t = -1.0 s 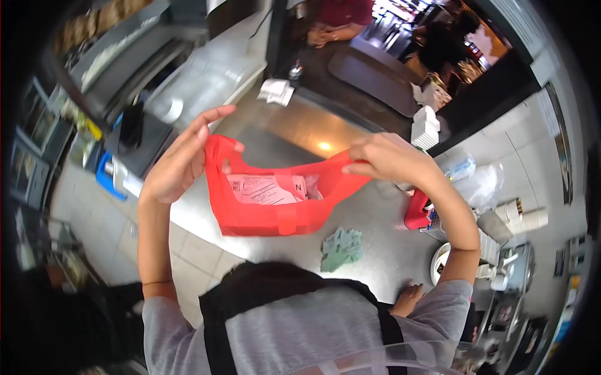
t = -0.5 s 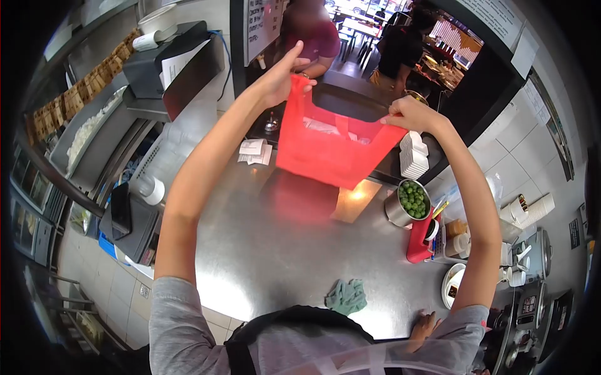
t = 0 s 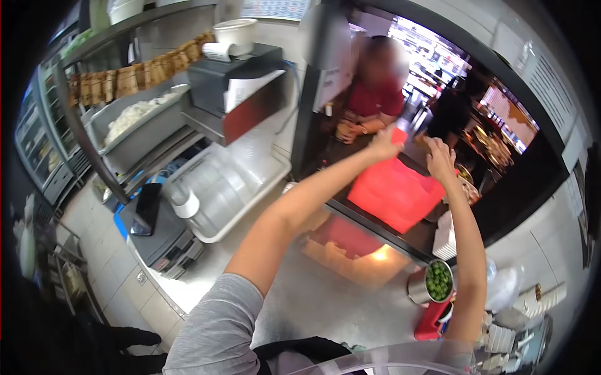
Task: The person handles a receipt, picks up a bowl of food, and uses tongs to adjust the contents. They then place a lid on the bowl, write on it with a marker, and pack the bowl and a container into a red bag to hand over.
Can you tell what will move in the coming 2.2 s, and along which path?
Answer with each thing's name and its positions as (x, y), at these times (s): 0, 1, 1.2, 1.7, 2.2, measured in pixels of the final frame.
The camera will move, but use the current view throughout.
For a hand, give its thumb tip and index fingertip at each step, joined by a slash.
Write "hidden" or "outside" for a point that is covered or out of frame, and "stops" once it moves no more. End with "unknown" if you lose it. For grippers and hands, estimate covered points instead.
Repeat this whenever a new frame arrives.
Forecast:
white paper receipt: (294, 199) (286, 202) (320, 223) (384, 281) (486, 220)
white paper receipt: hidden (265, 232) (327, 271) (426, 349) (494, 277)
left hand: (400, 147)/(393, 127) (204, 208)/(197, 180) (194, 199)/(199, 176) (429, 325)/(429, 320) (494, 279)/(492, 278)
right hand: (431, 156)/(425, 142) (269, 211)/(252, 205) (365, 269)/(345, 265) (466, 341)/(464, 339) (543, 275)/(542, 273)

